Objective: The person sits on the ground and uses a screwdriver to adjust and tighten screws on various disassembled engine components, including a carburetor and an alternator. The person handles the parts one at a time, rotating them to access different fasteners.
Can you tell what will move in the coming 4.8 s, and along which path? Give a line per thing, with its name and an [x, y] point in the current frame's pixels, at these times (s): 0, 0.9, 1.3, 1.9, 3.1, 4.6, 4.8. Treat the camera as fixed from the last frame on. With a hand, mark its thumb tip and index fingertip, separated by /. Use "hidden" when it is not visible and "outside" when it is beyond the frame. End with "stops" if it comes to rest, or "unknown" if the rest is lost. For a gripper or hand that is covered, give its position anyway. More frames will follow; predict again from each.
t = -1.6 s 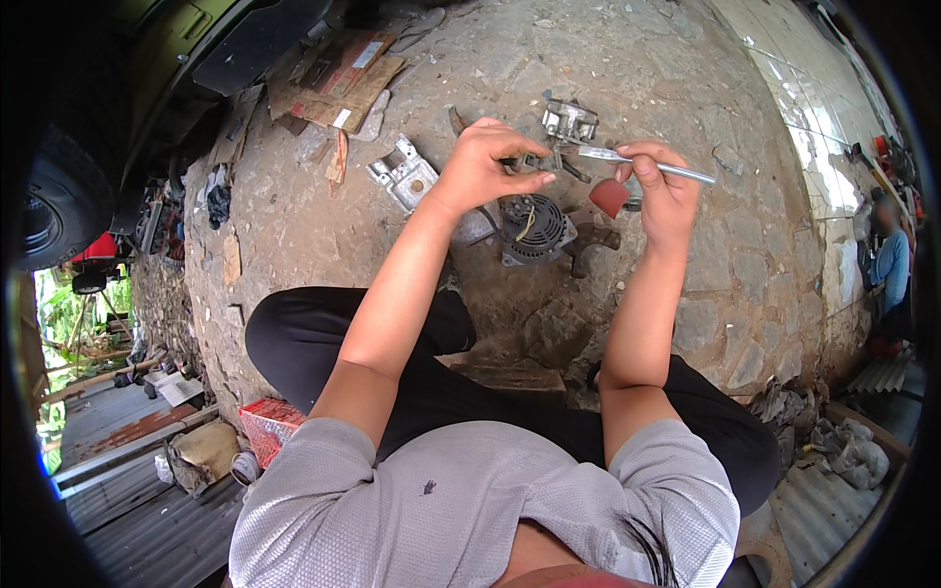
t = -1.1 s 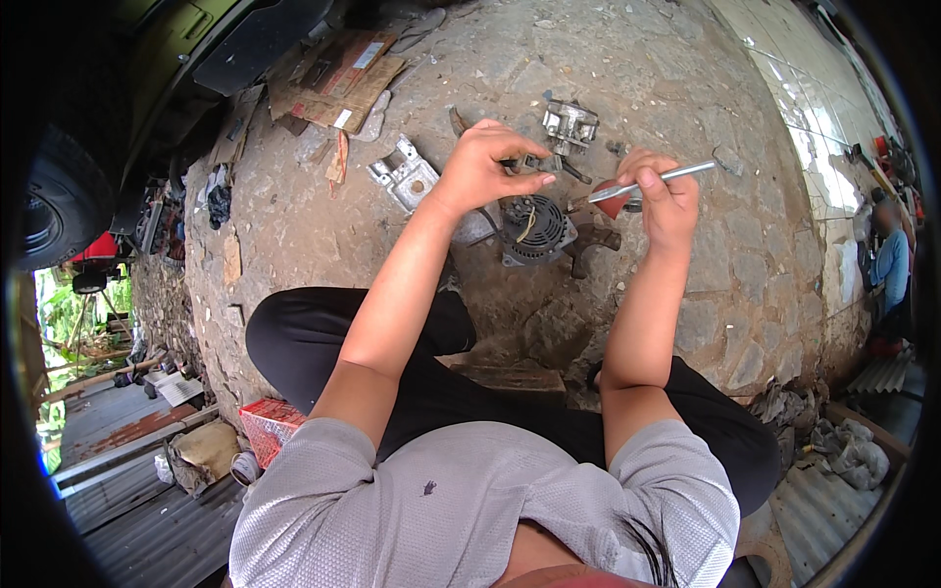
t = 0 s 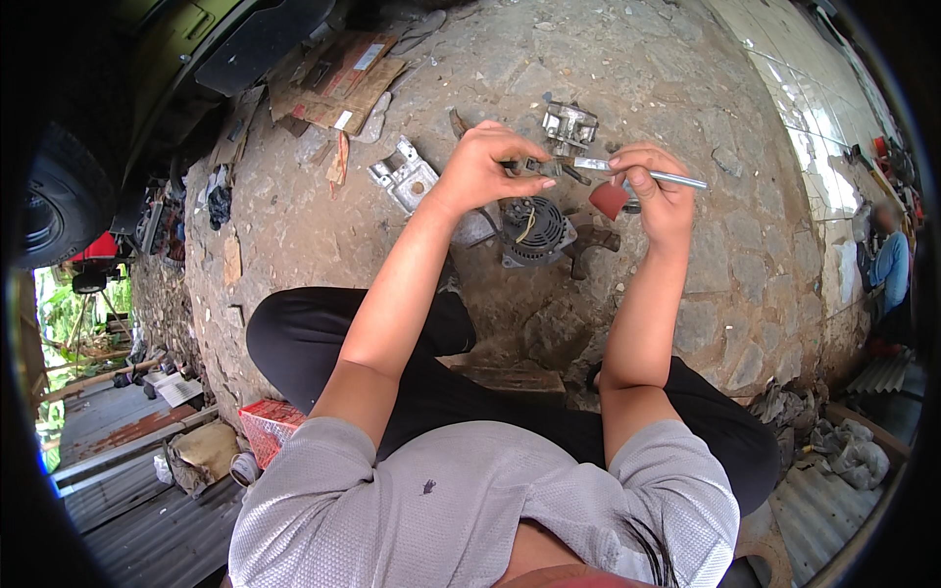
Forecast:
thin silver-handled brush tool: [640, 172] [645, 177] [637, 173] [640, 165] [647, 178] [601, 157] [596, 159]
small connector plug on black cable: [535, 166] [536, 167] [533, 163] [532, 164] [533, 160] [505, 121] [503, 119]
left hand: [545, 183]/[542, 159] [548, 185]/[544, 159] [543, 182]/[540, 156] [545, 182]/[541, 157] [542, 173]/[535, 148] [503, 127]/[516, 114] [501, 125]/[513, 111]
right hand: [628, 168]/[616, 165] [632, 167]/[620, 167] [626, 168]/[615, 163] [623, 165]/[618, 166] [641, 174]/[623, 169] [582, 158]/[580, 138] [577, 164]/[575, 145]

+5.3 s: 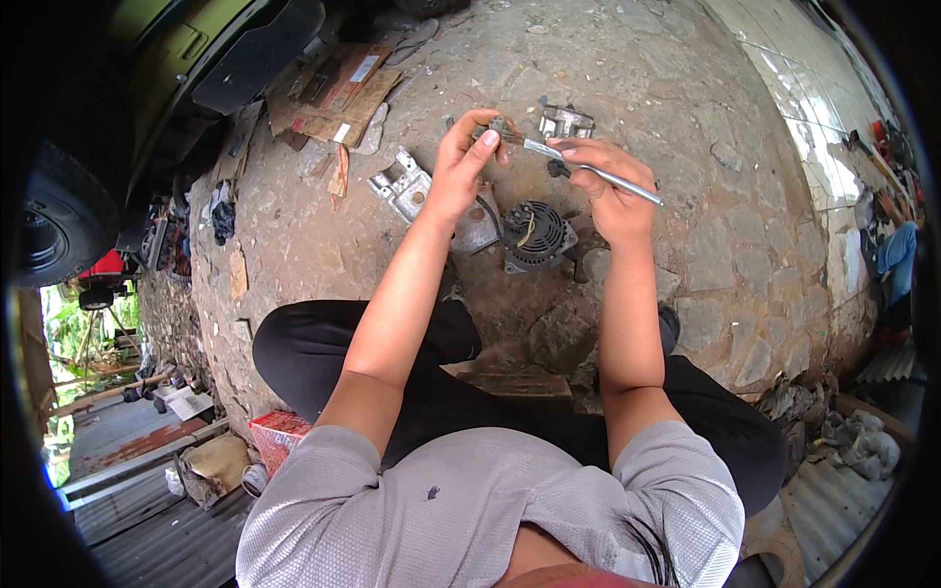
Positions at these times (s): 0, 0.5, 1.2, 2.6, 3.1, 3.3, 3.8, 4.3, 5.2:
thin silver-handled brush tool: [591, 168] [591, 171] [607, 163] [629, 163] [628, 163] [627, 161] [633, 165] [631, 160] [628, 157]
small connector plug on black cable: [497, 129] [499, 129] [499, 129] [510, 140] [525, 146] [529, 148] stops
left hand: [493, 134]/[506, 121] [498, 136]/[507, 123] [495, 135]/[508, 120] [516, 151]/[516, 134] [534, 164]/[525, 140] [538, 166]/[527, 142] stops
right hand: [567, 176]/[565, 155] [570, 180]/[567, 161] [595, 170]/[584, 152] [623, 170]/[609, 158] [628, 166]/[615, 155] [624, 162]/[613, 152] [633, 167]/[619, 155] [633, 163]/[620, 152] [627, 162]/[613, 151]

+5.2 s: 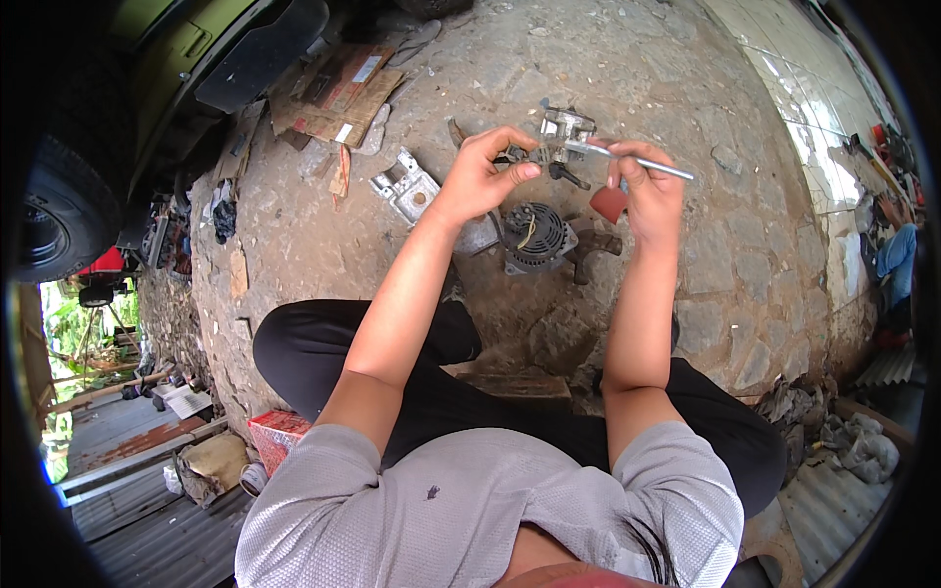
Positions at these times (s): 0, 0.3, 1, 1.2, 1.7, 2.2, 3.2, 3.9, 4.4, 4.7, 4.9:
thin silver-handled brush tool: [629, 159] [636, 157] [638, 157] [641, 148] [591, 172] [590, 176] [544, 204] [557, 201] [563, 211] [556, 204] [557, 200]
small connector plug on black cable: [534, 156] [533, 155] [533, 152] [532, 153] [417, 141] hidden hidden [399, 255] stops
right hand: [628, 164]/[615, 153] [630, 158]/[619, 148] [632, 156]/[620, 146] [633, 149]/[622, 141] [576, 169]/[571, 170] [572, 178]/[574, 181] [540, 201]/[546, 200] [549, 205]/[555, 204] [552, 214]/[561, 214] [549, 211]/[556, 209] [548, 207]/[557, 207]

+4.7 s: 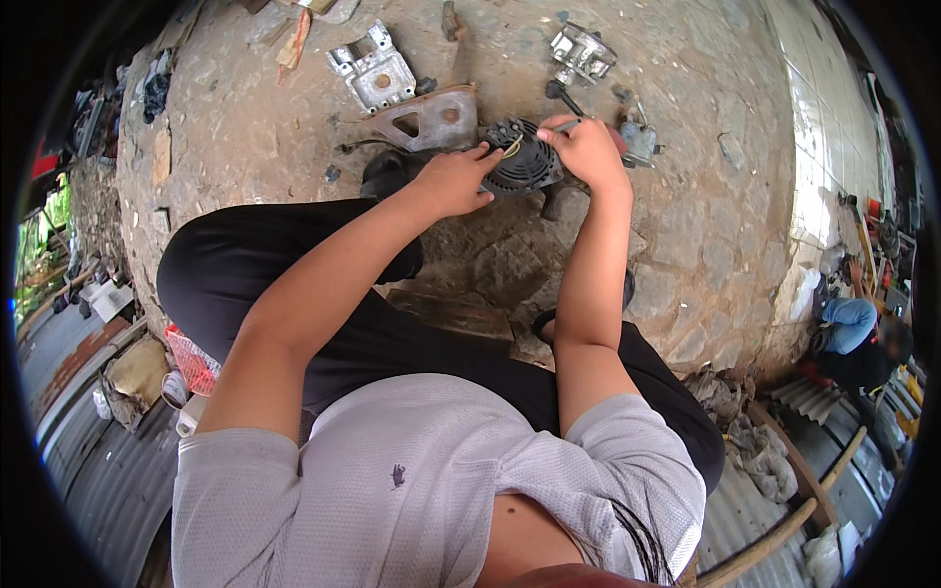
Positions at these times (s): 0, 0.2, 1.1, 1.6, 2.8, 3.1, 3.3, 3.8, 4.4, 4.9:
right hand: [542, 135]/[549, 135] [543, 131]/[552, 134] [540, 140]/[550, 140] [539, 131]/[550, 138] [537, 132]/[542, 131] [535, 115]/[545, 115] [537, 106]/[548, 109] [539, 108]/[544, 108] [534, 110]/[537, 109] [531, 116]/[530, 114]

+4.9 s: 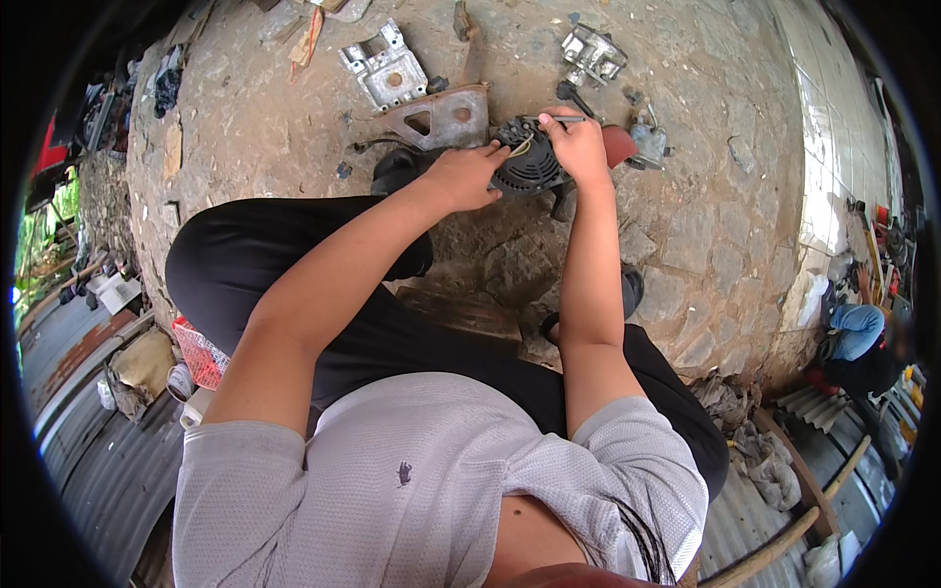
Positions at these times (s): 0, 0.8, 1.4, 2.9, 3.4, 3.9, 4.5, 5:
thin silver-handled brush tool: [553, 121] [561, 117] [550, 120] [553, 117] [558, 115] [551, 121] [598, 123] [594, 133]
right hand: [544, 116]/[543, 115] [551, 117]/[555, 115] [542, 117]/[542, 117] [544, 112]/[545, 117] [545, 113]/[546, 112] [542, 115]/[543, 119] [584, 120]/[588, 126] [588, 128]/[588, 134]

